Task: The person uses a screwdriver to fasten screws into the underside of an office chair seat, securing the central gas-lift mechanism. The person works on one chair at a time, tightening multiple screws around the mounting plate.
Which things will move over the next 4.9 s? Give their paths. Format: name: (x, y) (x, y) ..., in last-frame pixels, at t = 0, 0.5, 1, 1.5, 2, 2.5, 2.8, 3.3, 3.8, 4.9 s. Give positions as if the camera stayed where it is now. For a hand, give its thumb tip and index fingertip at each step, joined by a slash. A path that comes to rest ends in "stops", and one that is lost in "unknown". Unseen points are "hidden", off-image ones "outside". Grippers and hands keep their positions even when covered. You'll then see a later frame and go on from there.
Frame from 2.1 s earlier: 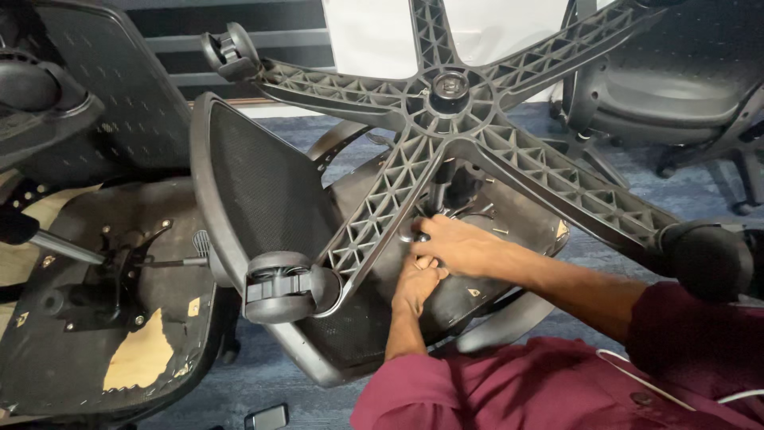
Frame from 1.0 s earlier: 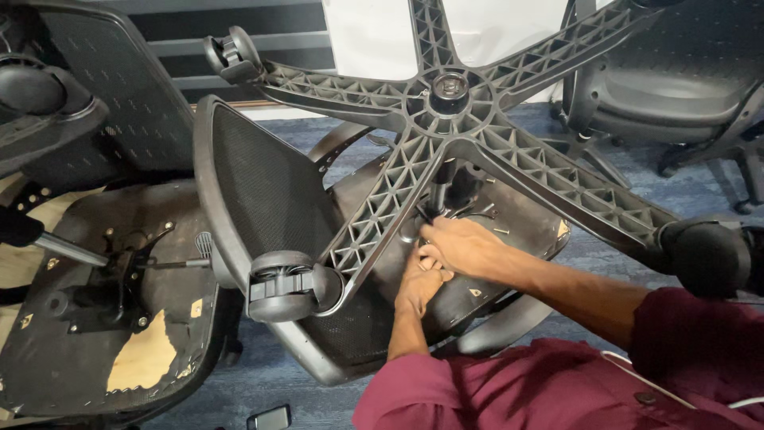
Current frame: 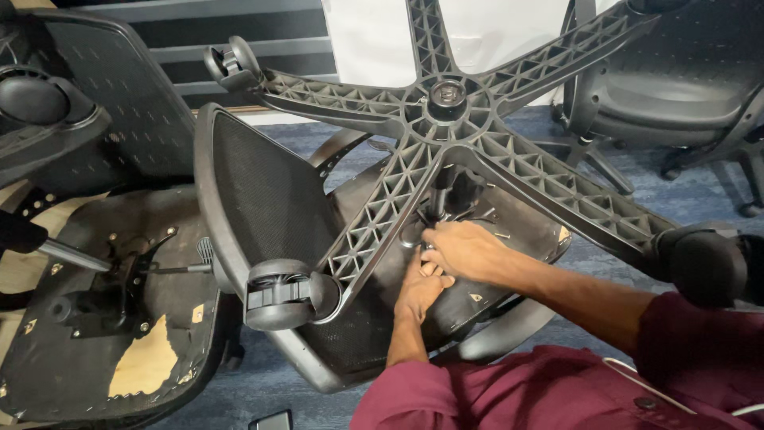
left hand: (451, 281)/(423, 242) (452, 279)/(425, 245) (451, 278)/(424, 241) (452, 279)/(431, 239) (454, 272)/(438, 243) (448, 278)/(438, 250) (451, 278)/(417, 244) (450, 279)/(425, 238) stops
right hand: (425, 257)/(431, 243) (425, 254)/(435, 240) (428, 255)/(438, 241) (424, 261)/(429, 244) (423, 259)/(432, 241) (434, 278)/(420, 255) (428, 258)/(431, 254) (422, 258)/(425, 234) (430, 271)/(426, 248) (422, 256)/(428, 235)

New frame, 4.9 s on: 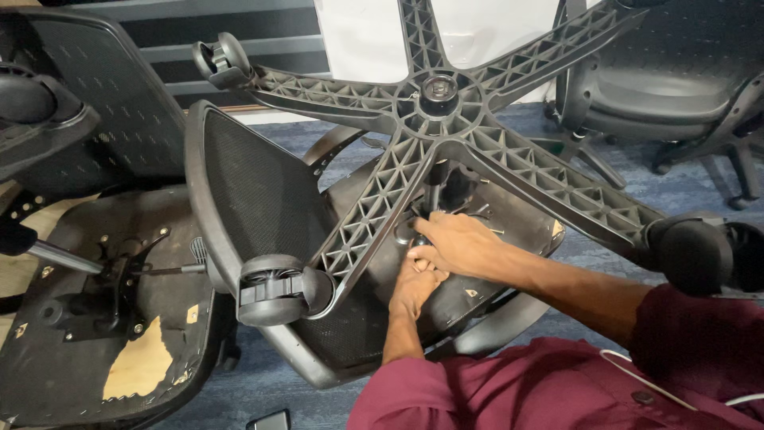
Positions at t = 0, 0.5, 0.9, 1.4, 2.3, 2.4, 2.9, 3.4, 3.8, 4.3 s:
black-handled screwdriver: (418, 240) (418, 246) hidden hidden hidden hidden hidden hidden (431, 249) (433, 243)
right hand: (418, 253)/(423, 232) (423, 263)/(427, 245) (432, 264)/(414, 257) (430, 265)/(414, 257) (429, 266)/(411, 256) (428, 270)/(412, 260) (431, 262)/(414, 257) (434, 261)/(415, 247) (425, 270)/(425, 248) (440, 254)/(436, 232)

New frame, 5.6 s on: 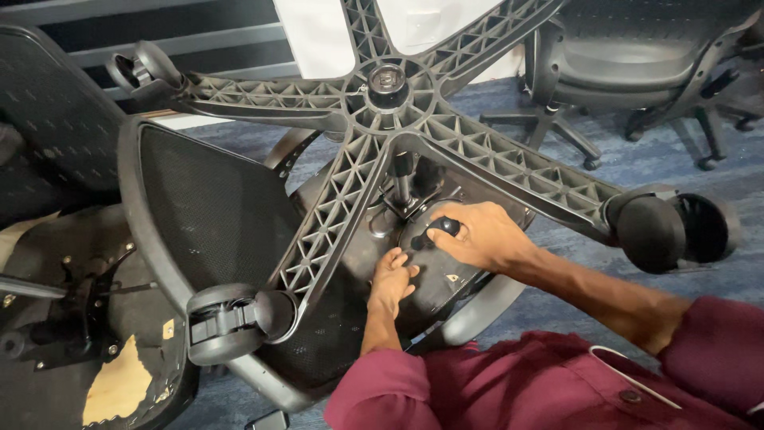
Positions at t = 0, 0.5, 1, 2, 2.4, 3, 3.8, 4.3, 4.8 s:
black-handled screwdriver: (434, 232) (436, 231) (429, 241) (434, 241) (431, 251) (445, 253) (465, 250) (466, 246) (445, 241)
chair seat with gas lift and five-star wheeled base: (402, 165) (402, 165) (402, 165) (402, 165) (402, 165) (402, 165) (392, 164) (384, 165) (377, 175)
mesh-back office chair with armrests: (245, 241) (245, 241) (245, 241) (245, 241) (245, 241) (245, 241) (245, 239) (242, 238) (245, 265)
left hand: (413, 270)/(398, 250) (415, 270)/(389, 247) (403, 270)/(377, 251) (404, 267)/(376, 257) (402, 262)/(373, 247) (420, 266)/(372, 245) (497, 303)/(477, 275) (488, 322)/(469, 279) (461, 339)/(451, 293)
right hand: (435, 238)/(434, 222) (436, 234)/(436, 220) (431, 246)/(434, 230) (440, 247)/(439, 230) (449, 262)/(445, 240) (458, 270)/(475, 256) (478, 265)/(492, 249) (477, 260)/(484, 247) (500, 241)/(490, 228)

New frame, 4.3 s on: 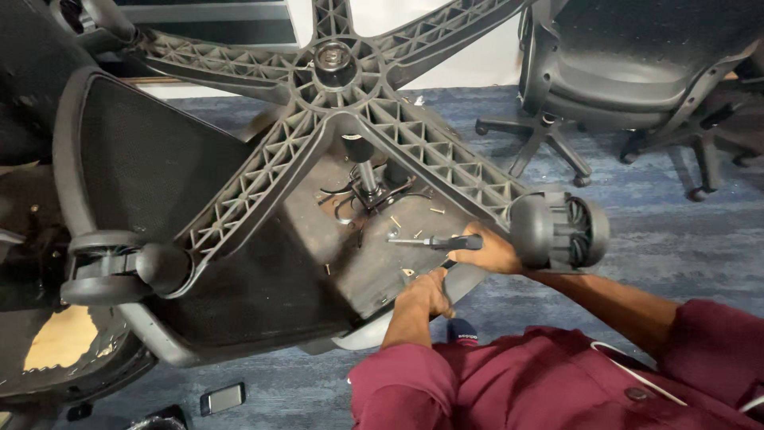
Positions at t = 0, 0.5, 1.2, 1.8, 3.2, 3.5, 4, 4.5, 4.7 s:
black-handled screwdriver: (442, 242) (424, 235) (445, 251) (437, 249) (419, 261) (419, 265) (428, 266) stops
chair seat with gas lift and five-star wheeled base: (359, 150) (353, 159) (359, 172) (349, 158) (349, 196) (352, 197) (351, 198) (341, 179) (342, 178)
mesh-back office chair with armrests: (209, 203) (211, 230) (212, 211) (206, 186) (266, 221) (261, 218) (264, 212) (245, 200) (246, 197)
left hand: (452, 319)/(442, 275) (423, 331)/(422, 287) (352, 320)/(351, 299) (302, 312)/(285, 287) (329, 190)/(404, 183) (310, 189)/(392, 182) (253, 249)/(358, 202) (299, 243)/(314, 227) (314, 255)/(323, 251)
right hand: (449, 257)/(459, 246) (477, 241)/(470, 228) (457, 266)/(470, 248) (452, 264)/(463, 247) (427, 275)/(427, 251) (434, 276)/(436, 258) (444, 276)/(456, 259) (447, 275)/(454, 250) (447, 272)/(456, 249)

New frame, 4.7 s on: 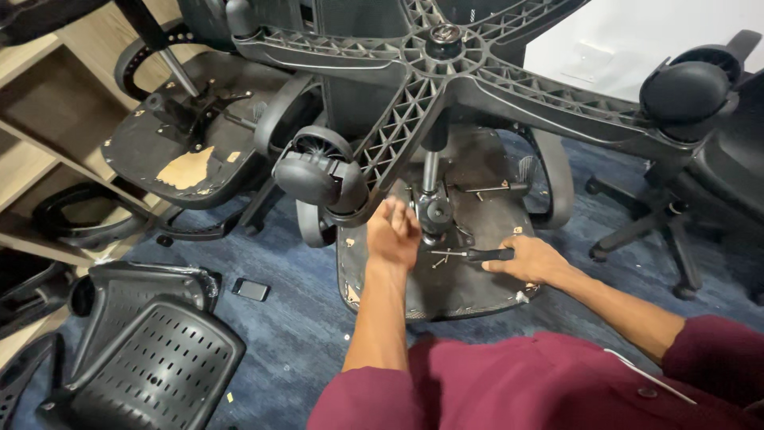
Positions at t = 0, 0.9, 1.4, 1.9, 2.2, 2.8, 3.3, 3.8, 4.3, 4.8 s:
black-handled screwdriver: (475, 254) (497, 250) (491, 250) (494, 248) (492, 245) (489, 243) (508, 227) (517, 231) (521, 229) (523, 240)
small metal screw: hidden hidden hidden hidden hidden hidden (441, 240) (447, 247) (449, 246) (451, 255)
left hand: (385, 202)/(393, 202) (447, 277)/(443, 272) (442, 278)/(435, 268) (431, 263)/(432, 261) (430, 262)/(431, 258) (432, 252)/(431, 250) (435, 249)/(439, 250) (438, 251)/(445, 252) (445, 253)/(455, 249) (453, 258)/(456, 261)
right hand: (486, 269)/(505, 258) (501, 258)/(512, 250) (500, 258)/(507, 250) (501, 255)/(508, 249) (501, 253)/(507, 248) (497, 250)/(503, 243) (521, 234)/(520, 224) (533, 242)/(524, 222) (546, 244)/(529, 223) (544, 256)/(533, 233)

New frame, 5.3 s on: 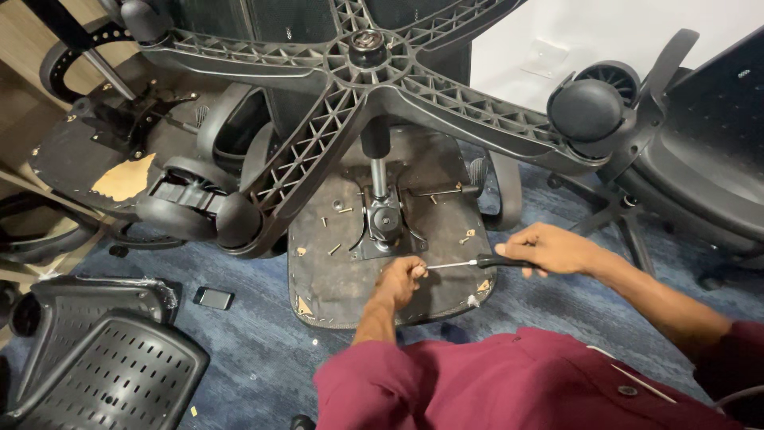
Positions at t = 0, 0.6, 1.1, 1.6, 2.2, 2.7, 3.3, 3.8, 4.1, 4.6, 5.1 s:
black-handled screwdriver: (487, 260) (495, 252) (505, 224) (516, 241) (517, 244) (535, 238) (529, 240) (527, 239) (527, 240) (519, 242) (516, 242)
small metal screw: (421, 269) (433, 274) (445, 266) (454, 281) (457, 281) (465, 272) (459, 267) (459, 268) (454, 267) (454, 261) (456, 260)
left hand: (422, 270)/(425, 278) (435, 280)/(433, 272) (451, 274)/(443, 263) (458, 290)/(453, 285) (458, 287)/(462, 281) (467, 276)/(460, 269) (462, 272)/(455, 264) (462, 273)/(452, 263) (456, 273)/(451, 264) (454, 266)/(449, 257) (455, 264)/(454, 255)
right hand: (502, 256)/(502, 265) (510, 259)/(507, 240) (528, 215)/(520, 199) (539, 242)/(532, 217) (546, 241)/(540, 210) (562, 239)/(559, 209) (554, 241)/(552, 215) (549, 241)/(547, 215) (547, 242)/(546, 215) (534, 244)/(535, 217) (532, 243)/(534, 216)

